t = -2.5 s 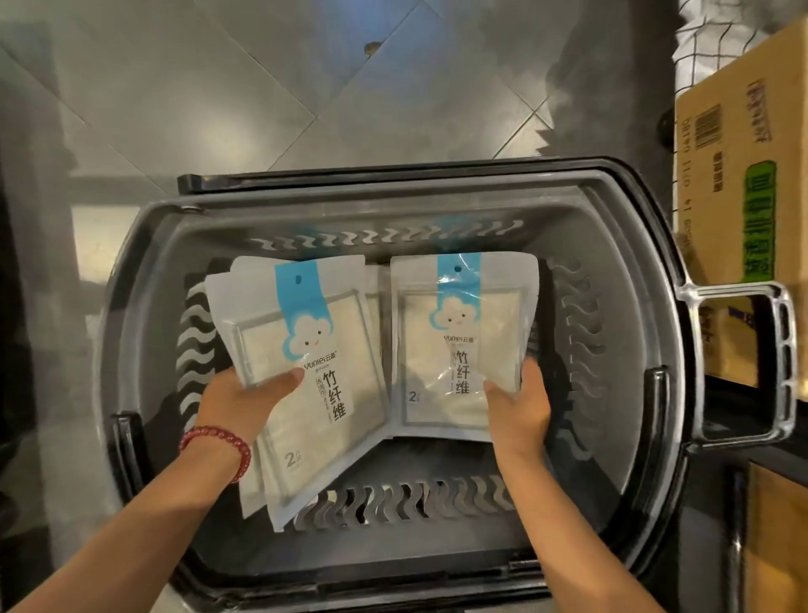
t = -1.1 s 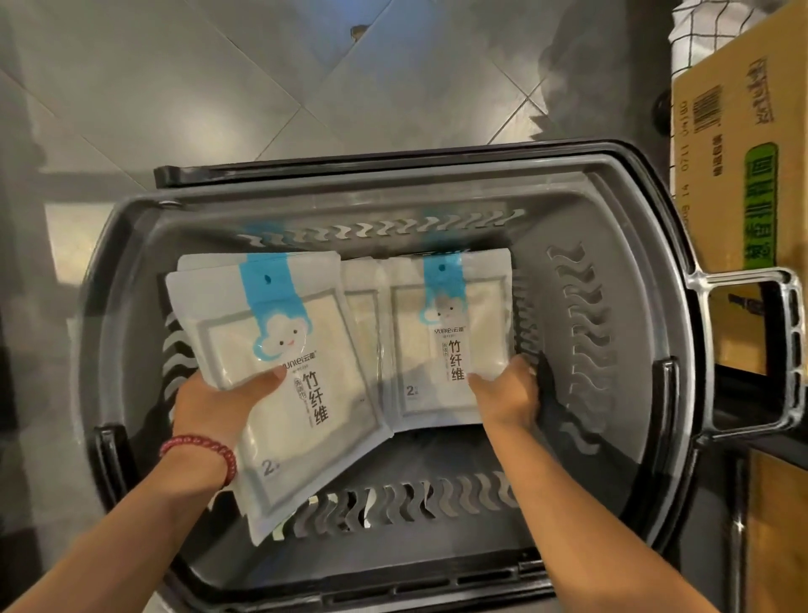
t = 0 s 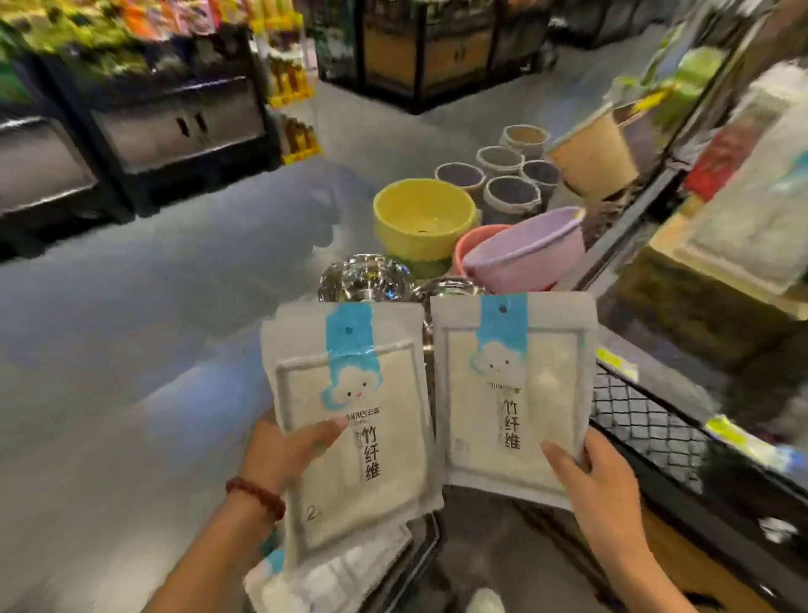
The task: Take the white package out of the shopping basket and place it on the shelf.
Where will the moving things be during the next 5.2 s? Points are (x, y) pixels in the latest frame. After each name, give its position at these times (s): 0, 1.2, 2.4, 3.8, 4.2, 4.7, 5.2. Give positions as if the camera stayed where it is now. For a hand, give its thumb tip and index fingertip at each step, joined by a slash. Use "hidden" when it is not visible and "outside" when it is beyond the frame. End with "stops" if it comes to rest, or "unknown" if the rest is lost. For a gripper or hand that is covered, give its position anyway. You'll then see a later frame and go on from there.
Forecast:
bunch of white packages with blue stripe: (356, 430) (732, 277) (733, 297) hidden hidden hidden hidden
white package with blue stripe: (511, 398) outside outside (758, 292) (758, 292) hidden hidden
left hand: (345, 427)/(334, 410) (724, 279)/(724, 269) (702, 282)/(686, 278) (632, 253)/(618, 250) (593, 289)/(586, 277) (379, 600)/(368, 594) outside
right hand: (543, 441)/(547, 441) outside outside (725, 350)/(728, 364) (696, 348)/(698, 345) (510, 511)/(510, 509) (347, 570)/(361, 569)

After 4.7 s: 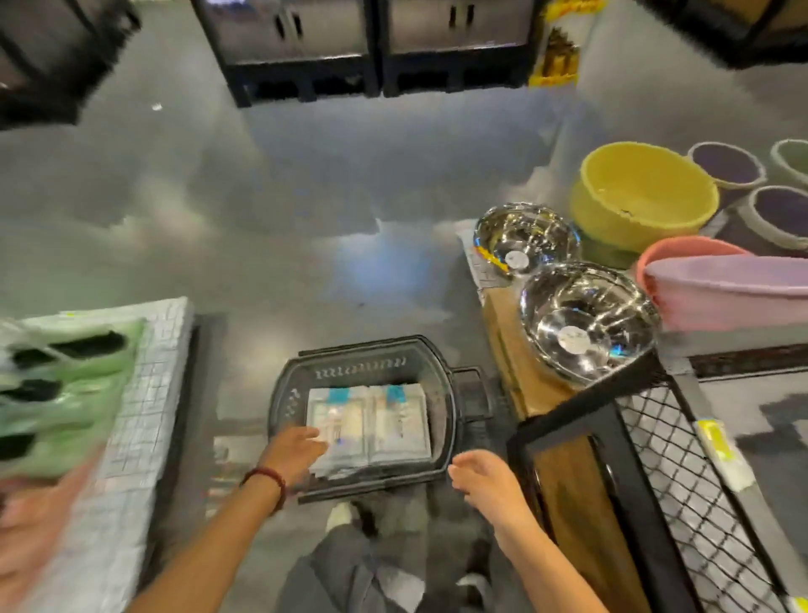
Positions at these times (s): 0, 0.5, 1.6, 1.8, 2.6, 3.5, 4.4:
bunch of white packages with blue stripe: (338, 427) (338, 427) (329, 429) (326, 427) (289, 436) (309, 434) (290, 437)
left hand: (321, 449)/(320, 443) (244, 443)/(236, 439) (270, 434)/(263, 433) (270, 422)/(260, 413) (281, 433)/(281, 435) (293, 418)/(292, 417) (281, 430)/(278, 430)
right hand: (448, 463)/(449, 462) (335, 433)/(345, 441) (346, 433)/(348, 428) (350, 430)/(346, 417) (344, 438)/(353, 432) (336, 419)/(335, 421) (351, 422)/(359, 419)

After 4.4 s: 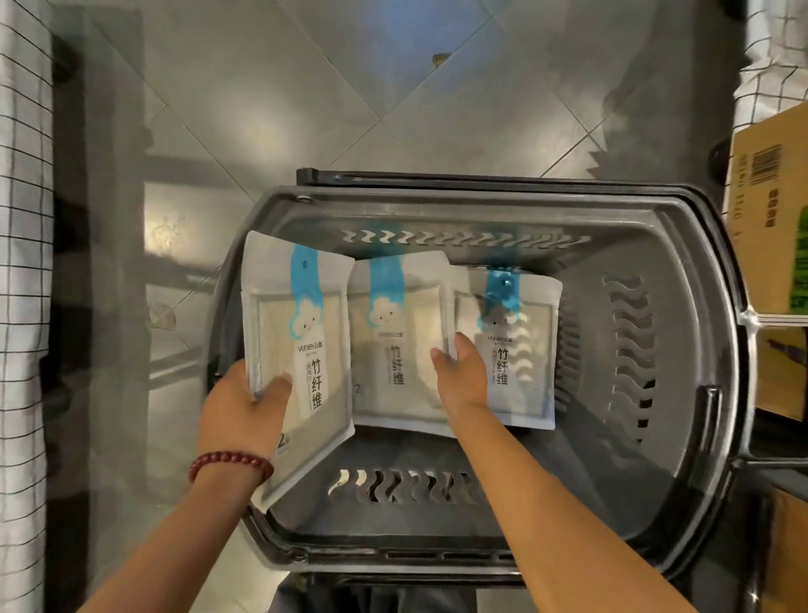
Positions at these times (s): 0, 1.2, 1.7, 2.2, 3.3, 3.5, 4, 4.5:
bunch of white packages with blue stripe: (300, 364) (348, 356) (343, 361) (372, 403) hidden hidden hidden hidden
white package with blue stripe: (508, 348) (497, 346) (501, 360) (632, 425) hidden hidden hidden hidden
left hand: (278, 368)/(270, 357) (344, 357)/(330, 346) (338, 357)/(324, 343) (363, 393)/(344, 361) unknown
right hand: (434, 349)/(447, 336) (519, 377)/(547, 368) (540, 378)/(545, 358) (719, 461)/(755, 440) unknown

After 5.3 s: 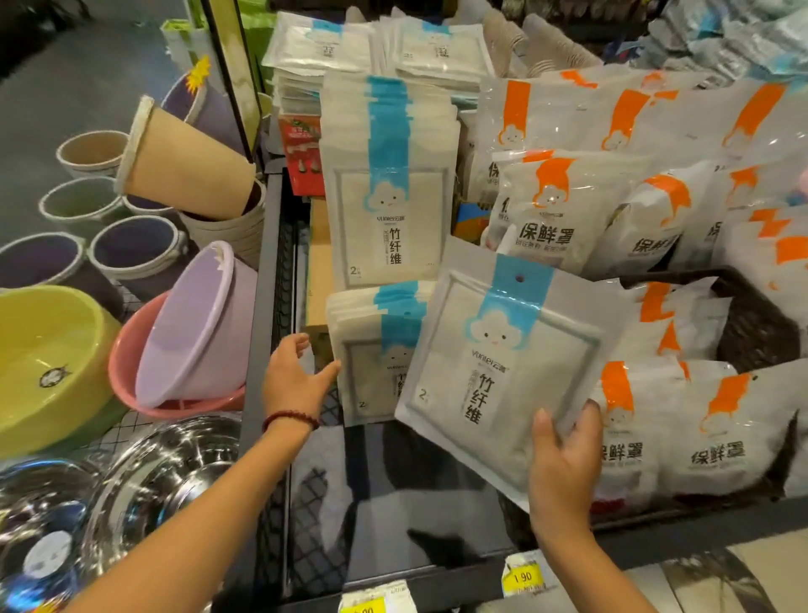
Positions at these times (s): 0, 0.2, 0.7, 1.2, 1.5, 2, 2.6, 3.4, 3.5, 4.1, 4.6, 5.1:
white package with blue stripe: (505, 367) (419, 375) (401, 377) (400, 376) (400, 370) (399, 364) (399, 364) hidden hidden hidden hidden hidden
left hand: (341, 361)/(311, 338) (292, 392)/(246, 375) (267, 403)/(246, 404) (264, 404)/(246, 404) (265, 403)/(246, 402) (275, 429)/(259, 411) outside outside outside outside outside outside
right hand: (539, 409)/(559, 383) (460, 394)/(462, 380) (434, 390)/(459, 384) (382, 395)/(398, 401) (383, 392)/(394, 401) (405, 427)/(414, 414) outside outside outside outside outside outside

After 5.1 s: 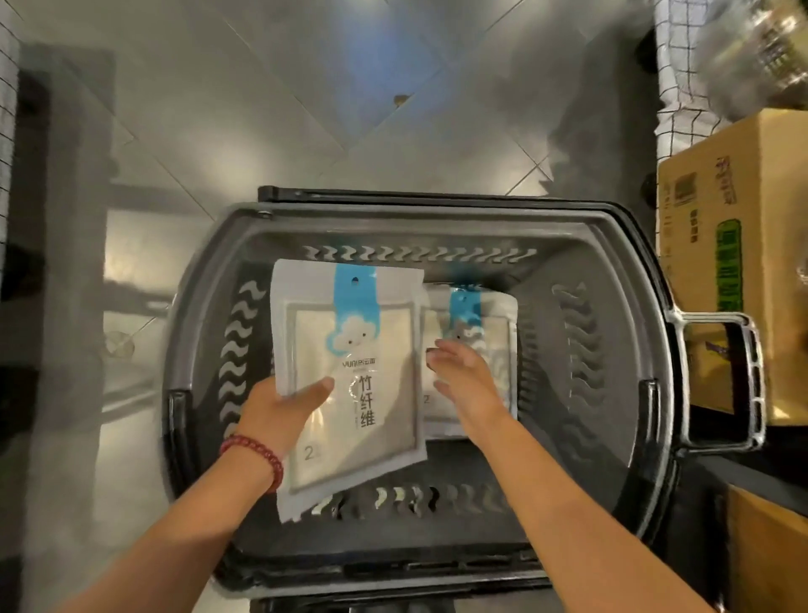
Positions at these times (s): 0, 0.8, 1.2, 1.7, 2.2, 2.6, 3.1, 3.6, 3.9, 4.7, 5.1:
bunch of white packages with blue stripe: (351, 382) (321, 380) (378, 381) (334, 378) (326, 378) (383, 378) (342, 377) (341, 386) (313, 409) hidden hidden
white package with blue stripe: hidden hidden hidden hidden hidden (493, 357) (461, 362) (460, 382) (497, 409) hidden hidden
left hand: (330, 378)/(326, 370) (307, 373)/(294, 360) (347, 362)/(338, 362) (327, 373)/(314, 358) (317, 373)/(303, 359) (362, 365)/(351, 361) (333, 370)/(322, 359) (332, 376)/(320, 367) (304, 390)/(284, 376) unknown
right hand: (428, 357)/(428, 346) (483, 391)/(490, 372) (429, 384)/(432, 365) (473, 394)/(505, 386) (488, 386)/(492, 365) (429, 375)/(431, 359) (476, 382)/(517, 374) (475, 393)/(481, 378) (524, 431)/(524, 409) unknown

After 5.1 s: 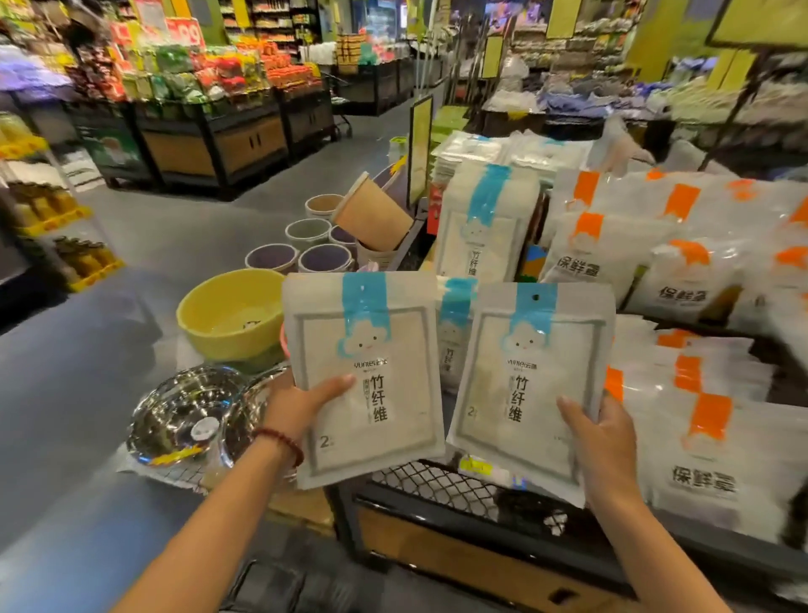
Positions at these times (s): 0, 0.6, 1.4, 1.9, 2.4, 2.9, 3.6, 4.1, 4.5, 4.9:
bunch of white packages with blue stripe: (366, 377) (454, 333) (458, 350) (461, 351) (438, 343) hidden hidden hidden hidden hidden
white package with blue stripe: (530, 383) (551, 342) (540, 343) (542, 348) (505, 332) (456, 364) (460, 358) (461, 353) (468, 348) (468, 348)
left hand: (352, 385)/(341, 372) (441, 339)/(438, 331) (440, 359)/(430, 348) (430, 360)/(426, 346) (416, 335)/(403, 317) (366, 347)/(359, 328) (366, 347)/(359, 334) (364, 346)/(360, 335) (374, 349)/(367, 332) (299, 450)/(289, 443)
right hand: (562, 393)/(563, 385) (569, 356)/(571, 351) (559, 363)/(561, 354) (559, 369)/(559, 367) (527, 356)/(539, 337) (480, 378)/(482, 385) (446, 402)/(450, 404) (446, 382)/(454, 391) (459, 380)/(468, 391) (405, 413)/(401, 407)

